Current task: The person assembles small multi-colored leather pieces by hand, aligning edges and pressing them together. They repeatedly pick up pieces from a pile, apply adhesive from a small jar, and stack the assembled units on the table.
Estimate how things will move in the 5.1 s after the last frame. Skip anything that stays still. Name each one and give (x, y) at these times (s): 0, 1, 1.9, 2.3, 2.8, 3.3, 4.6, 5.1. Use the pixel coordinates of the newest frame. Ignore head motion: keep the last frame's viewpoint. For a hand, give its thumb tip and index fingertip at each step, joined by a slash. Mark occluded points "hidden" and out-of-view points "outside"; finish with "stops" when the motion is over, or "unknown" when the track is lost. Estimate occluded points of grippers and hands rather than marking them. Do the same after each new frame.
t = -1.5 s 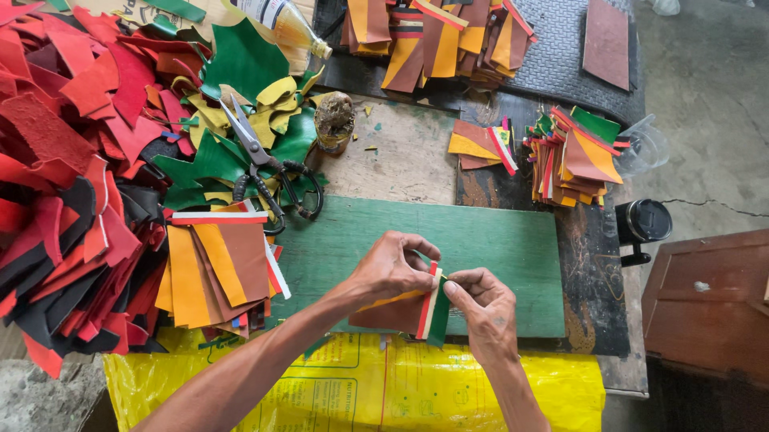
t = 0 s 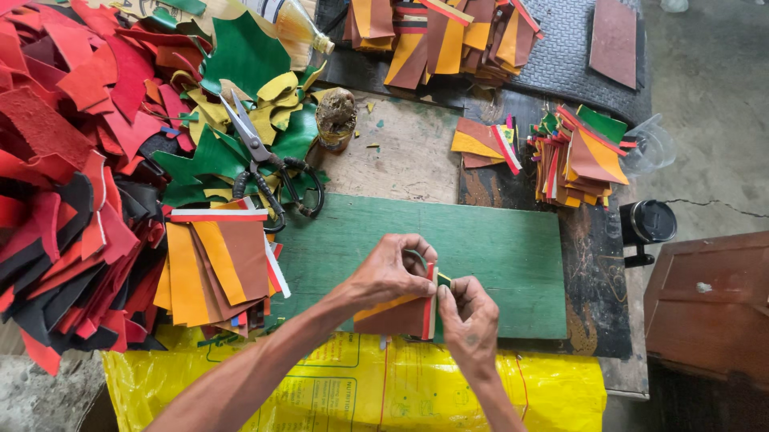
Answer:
brown and orange leather piece with green band: (411, 310) (413, 298) (421, 313) (421, 307) (433, 308) (423, 297) (600, 163) (600, 163)
brown and orange leather piece with red strip: (483, 140) (483, 140) (483, 140) (483, 140) (483, 140) (483, 140) (513, 136) (510, 138)
left hand: (434, 289)/(435, 263) (429, 291)/(435, 247) (419, 286)/(421, 270) (414, 272)/(414, 284) (421, 264)/(429, 281) (422, 267)/(424, 268) (502, 180)/(522, 142) (506, 164)/(511, 154)
right hand: (442, 289)/(445, 296) (443, 286)/(440, 292) (442, 286)/(448, 252) (481, 271)/(463, 253) (455, 282)/(469, 258) (447, 289)/(451, 264) (518, 222)/(540, 195) (517, 205)/(545, 168)

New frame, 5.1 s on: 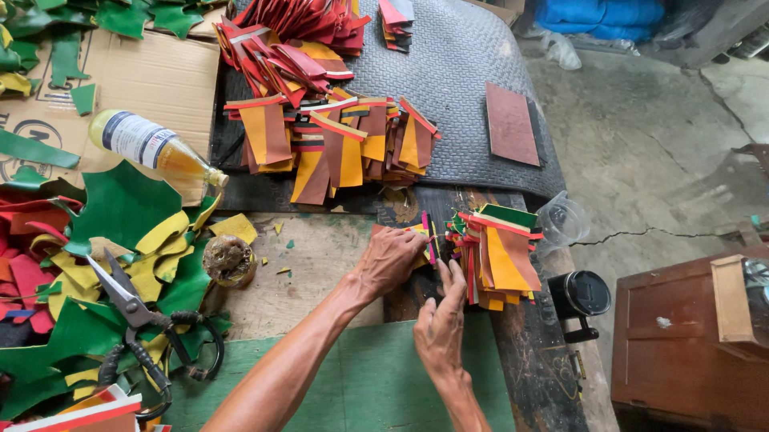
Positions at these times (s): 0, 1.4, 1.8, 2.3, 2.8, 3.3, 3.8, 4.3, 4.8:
brown and orange leather piece with red strip: (402, 246) (374, 256) (364, 257) (323, 216) (277, 277) (276, 424) outside outside outside
small green leather triangle: hidden hidden hidden (358, 225) (322, 247) (338, 396) (374, 402) (354, 421) (364, 410)
brown and yellow leather piece with pink and black strip: (419, 234) (419, 234) (395, 234) (378, 255) (375, 269) outside outside stops
left hand: (418, 255)/(421, 243) (395, 265)/(395, 253) (380, 267)/(388, 250) (341, 213)/(347, 218) (302, 243)/(308, 241) (329, 372)/(333, 335) outside/(306, 427) outside/(334, 397) outside/(332, 411)
right hand: (433, 302)/(452, 261) (408, 258)/(433, 229) (401, 240)/(437, 209) (393, 241)/(423, 205) (389, 263)/(410, 215) (378, 399)/(390, 356) (365, 419)/(384, 387) (364, 414)/(371, 399) (371, 417)/(372, 398)

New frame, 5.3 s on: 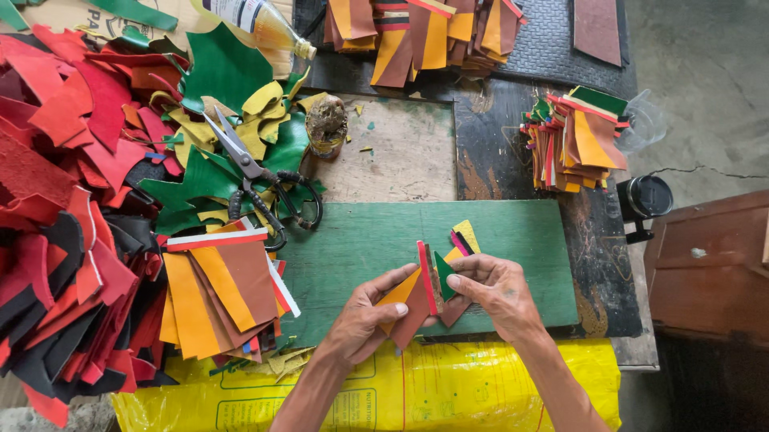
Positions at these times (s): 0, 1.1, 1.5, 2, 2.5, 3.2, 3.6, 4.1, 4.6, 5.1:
brown and orange leather piece with red strip: (410, 300) (413, 302) (420, 303) (386, 298) (393, 288) (399, 264) (367, 241) stops
small green leather triangle: (445, 276) (442, 276) (442, 255) (415, 237) (442, 240) (433, 223) (417, 213) (416, 227) stops
small glass glue jar: (327, 137) (327, 137) (327, 137) (327, 137) (327, 137) (327, 137) (327, 137) (349, 117) (453, 98) (436, 145)
glue-crusted round jar lid: (327, 116) (327, 116) (327, 116) (327, 116) (327, 116) (327, 116) (327, 116) (345, 97) (447, 75) (364, 125)
left hand: (407, 309)/(419, 268) (412, 309)/(419, 272) (367, 275)/(424, 263) (380, 305)/(384, 264) (391, 294)/(398, 253) (390, 260)/(392, 242) (352, 230)/(345, 191) (345, 124)/(346, 91) (465, 98)/(451, 68) (377, 144)/(368, 102)
right hand: (454, 279)/(451, 268) (456, 278)/(447, 272) (464, 261)/(451, 251) (418, 244)/(419, 222) (459, 240)/(457, 229) (436, 232)/(440, 218) (425, 223)/(426, 216) (341, 155)/(363, 91) (433, 133)/(452, 59) (415, 173)/(454, 102)

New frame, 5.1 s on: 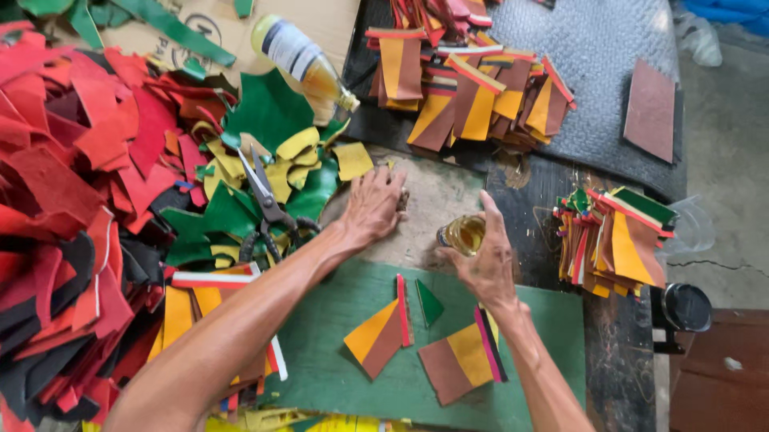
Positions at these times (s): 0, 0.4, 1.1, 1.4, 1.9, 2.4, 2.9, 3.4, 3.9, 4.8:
small green leather triangle: (428, 304) (428, 304) (428, 304) (436, 313) (460, 300) (451, 318) (456, 321) (450, 315) (455, 322) (446, 312)
glue-crusted round jar lid: (394, 198) (399, 216) stops
left hand: (404, 215)/(402, 175) (376, 214)/(393, 192) (423, 305)/(427, 299) (423, 305)/(430, 300) (449, 315)/(454, 291) (443, 336)/(448, 305) (450, 340)/(454, 308) (447, 330)/(451, 299) (452, 341)/(456, 310) (445, 329)/(444, 298)
right hand: (438, 254)/(486, 193) (490, 259)/(480, 216) (508, 266)/(481, 253) (501, 259)/(481, 250) (497, 259)/(481, 253) (468, 335)/(468, 303) (473, 338)/(471, 306) (463, 366)/(465, 337) (477, 348)/(473, 322) (499, 375)/(482, 343)

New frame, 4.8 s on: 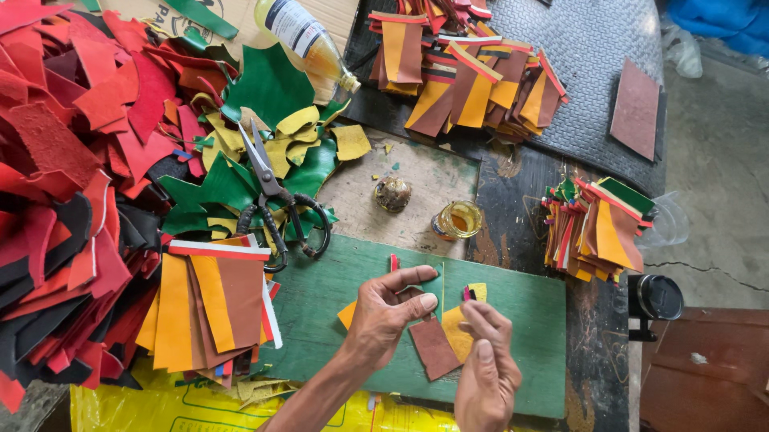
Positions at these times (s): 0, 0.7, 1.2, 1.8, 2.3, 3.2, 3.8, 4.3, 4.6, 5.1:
small green leather triangle: (434, 288) (440, 297) (441, 297) (437, 300) (431, 297) (431, 293) (428, 292) (428, 291) (416, 263) (425, 294)
left hand: (432, 302)/(432, 275) (436, 313)/(440, 285) (435, 313)/(441, 287) (424, 311)/(433, 288) (420, 307)/(429, 284) (421, 305)/(428, 281) (421, 304)/(429, 280) (419, 303)/(425, 279) (419, 280)/(417, 250) (430, 272)/(440, 281)
right hand: (483, 346)/(468, 317) (470, 323)/(458, 284) (469, 320)/(463, 281) (475, 283)/(481, 254) (478, 241)/(473, 229) (461, 305)/(450, 268) (459, 311)/(445, 279) (447, 325)/(439, 287) (465, 334)/(451, 314) (486, 319)/(499, 282)

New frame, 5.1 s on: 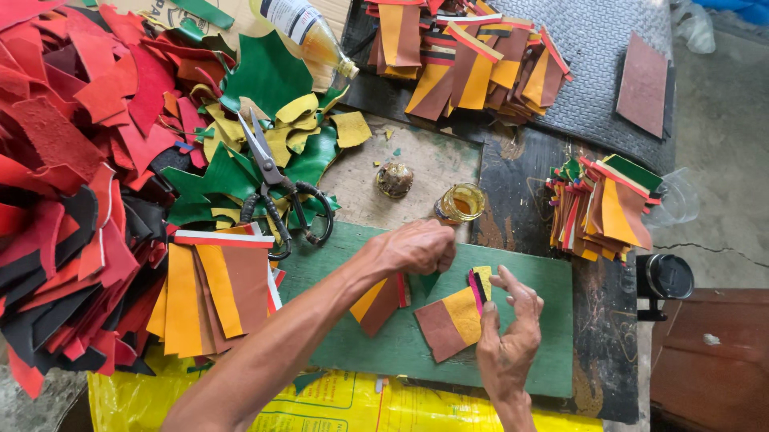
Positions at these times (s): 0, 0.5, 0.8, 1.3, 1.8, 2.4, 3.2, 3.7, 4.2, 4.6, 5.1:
brown and orange leather piece with green band: (626, 203) (626, 203) (626, 203) (626, 203) (626, 203) (626, 203) (626, 203) (626, 203) (626, 203) (626, 203) (615, 223)
brown and orange leather piece with red strip: (380, 301) (380, 301) (380, 301) (380, 301) (380, 301) (380, 301) (387, 303) (489, 343) (531, 368) (518, 356) (518, 356)
small green leather triangle: (428, 281) (422, 284) (422, 284) (422, 284) (422, 284) (422, 284) (427, 295) (563, 330) (564, 374) (559, 365) (559, 365)
glue-crusted round jar lid: (394, 180) (394, 180) (401, 180) (447, 224) (467, 193) (464, 210) stops
stack of assembled multicolored leather pieces: (601, 210) (601, 210) (601, 210) (601, 210) (601, 210) (601, 210) (601, 210) (601, 210) (601, 210) (601, 210) (594, 229)
left hand: (433, 259)/(443, 268) (439, 245)/(449, 238) (390, 195)/(397, 165) (444, 246)/(441, 216) (462, 209)/(471, 162) (462, 214)/(445, 149) (380, 312)/(368, 291) (467, 337)/(469, 318) (526, 364)/(535, 363) (563, 320)/(574, 304) (607, 225)/(578, 228)
right hand: (488, 304)/(502, 267) (525, 295)/(544, 262) (570, 290)/(584, 241) (473, 277)/(473, 230) (471, 238)/(525, 188) (505, 280)/(524, 252) (432, 301)/(452, 260) (560, 334)/(589, 304) (570, 376)/(594, 352) (627, 344)/(659, 326) (613, 226)/(611, 217)

